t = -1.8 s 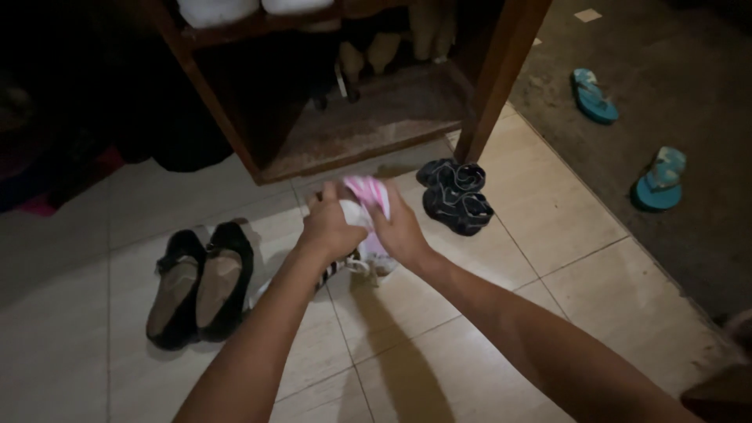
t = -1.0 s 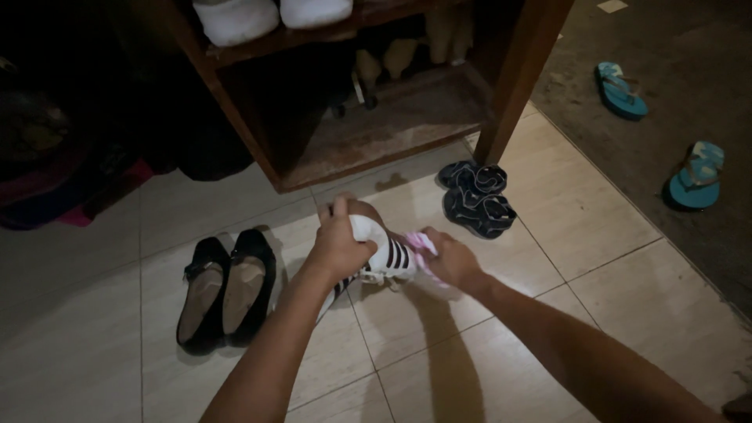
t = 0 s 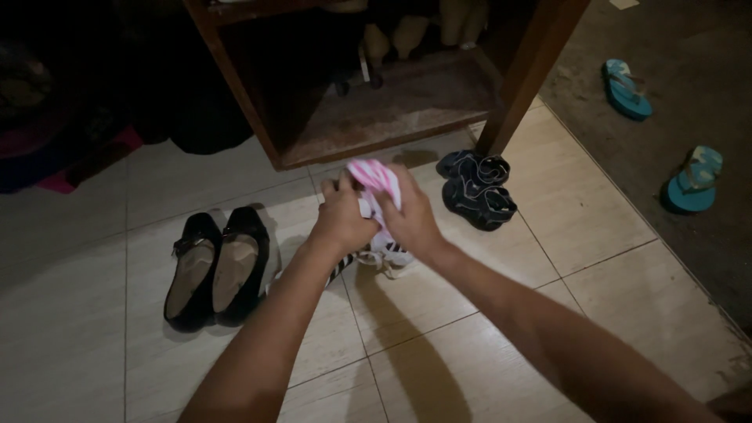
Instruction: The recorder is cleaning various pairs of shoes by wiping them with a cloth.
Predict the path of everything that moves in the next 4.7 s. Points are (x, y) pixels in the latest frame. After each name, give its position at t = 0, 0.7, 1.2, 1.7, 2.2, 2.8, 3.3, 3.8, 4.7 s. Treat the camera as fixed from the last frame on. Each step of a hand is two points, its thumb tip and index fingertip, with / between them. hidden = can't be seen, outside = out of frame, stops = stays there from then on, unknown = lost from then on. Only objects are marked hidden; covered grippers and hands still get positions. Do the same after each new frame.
white sneaker with black stripes: (383, 241) (374, 225) (371, 234) (375, 234) (379, 233) (377, 238) (365, 229) (375, 240) (369, 244)
pink and white striped cloth: (376, 188) (400, 218) (378, 195) (405, 194) (430, 250) (426, 242) (389, 222) (369, 186) (406, 235)
left hand: (376, 223)/(351, 171) (374, 223)/(346, 172) (373, 223)/(349, 175) (365, 228)/(341, 179) (366, 224)/(339, 173) (365, 231)/(337, 183) (361, 228)/(330, 178) (377, 226)/(348, 175) (358, 243)/(331, 191)
right hand: (381, 188)/(383, 168) (399, 213)/(405, 193) (382, 196)/(390, 171) (406, 189)/(415, 173) (426, 242)/(428, 223) (419, 234)/(423, 218) (387, 222)/(391, 198) (377, 197)/(382, 168) (409, 236)/(411, 214)

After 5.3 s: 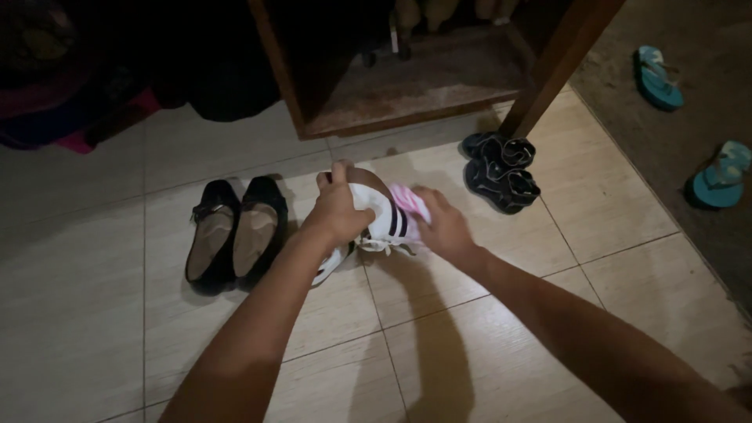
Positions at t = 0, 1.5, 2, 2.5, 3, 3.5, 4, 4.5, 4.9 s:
white sneaker with black stripes: (380, 214) (387, 214) (378, 209) (369, 230) (373, 212) (387, 214) (365, 222) (383, 225) (376, 217)
pink and white striped cloth: (410, 208) (441, 229) (408, 206) (362, 191) (400, 185) (435, 213) (386, 202) (377, 182) (413, 215)
left hand: (371, 215)/(346, 162) (372, 207)/(331, 158) (371, 204)/(332, 159) (364, 213)/(348, 176) (366, 206)/(323, 165) (369, 206)/(320, 167) (358, 216)/(315, 179) (373, 206)/(322, 170) (362, 209)/(320, 173)
right hand: (413, 215)/(414, 188) (439, 218)/(443, 196) (409, 206)/(411, 182) (372, 198)/(371, 168) (401, 187)/(407, 170) (434, 208)/(436, 190) (387, 204)/(388, 179) (377, 187)/(379, 163) (417, 223)/(415, 198)

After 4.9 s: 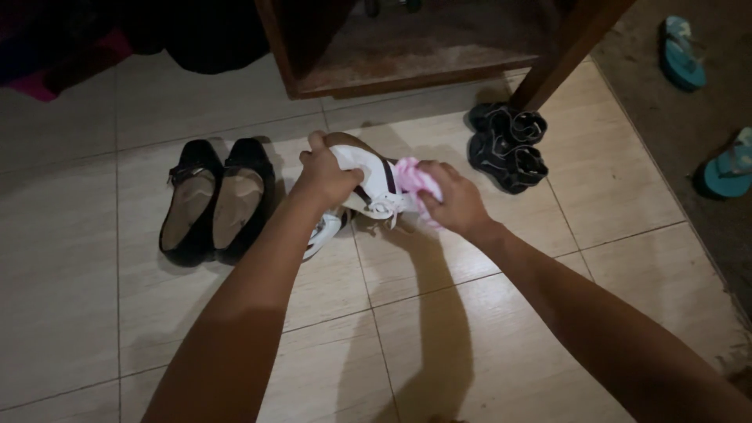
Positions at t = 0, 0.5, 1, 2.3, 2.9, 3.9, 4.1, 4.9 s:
white sneaker with black stripes: (376, 184) (370, 192) (381, 219) (419, 230) (418, 215) (395, 194) (394, 192) (385, 195)
pink and white striped cloth: (417, 184) (390, 166) (361, 159) (491, 199) (464, 202) (389, 125) (402, 117) (391, 121)
left hand: (362, 175)/(317, 133) (371, 174)/(322, 130) (382, 210)/(372, 163) (400, 236)/(366, 223) (392, 226)/(368, 221) (379, 159)/(355, 110) (380, 158)/(356, 110) (377, 150)/(365, 107)
right hand: (421, 193)/(421, 165) (390, 168)/(393, 137) (359, 169)/(354, 134) (511, 164)/(515, 165) (479, 170)/(466, 173) (376, 121)/(388, 94) (386, 105)/(400, 82) (386, 104)/(389, 92)

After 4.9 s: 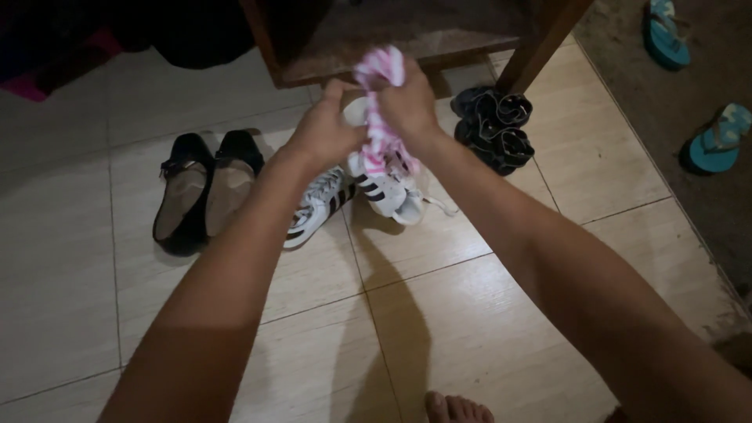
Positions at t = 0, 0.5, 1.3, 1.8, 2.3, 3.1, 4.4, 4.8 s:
white sneaker with black stripes: (378, 176) (372, 165) (377, 169) (378, 184) (384, 165) (366, 210) (385, 207) (380, 207)
pink and white striped cloth: (381, 100) (409, 137) (398, 126) (435, 183) (403, 239) stops
left hand: (370, 131)/(357, 88) (375, 132)/(361, 107) (382, 132)/(382, 103) (374, 117)/(350, 96) (402, 196)/(417, 170) (387, 160)/(373, 172) (399, 181)/(395, 178) (397, 165)/(382, 163)
right hand: (377, 85)/(381, 72) (404, 111)/(417, 105) (410, 116)/(414, 93) (416, 248)/(403, 216) (425, 188)/(419, 191) (376, 174)/(369, 179) (400, 167)/(399, 173) (395, 162)/(383, 155)

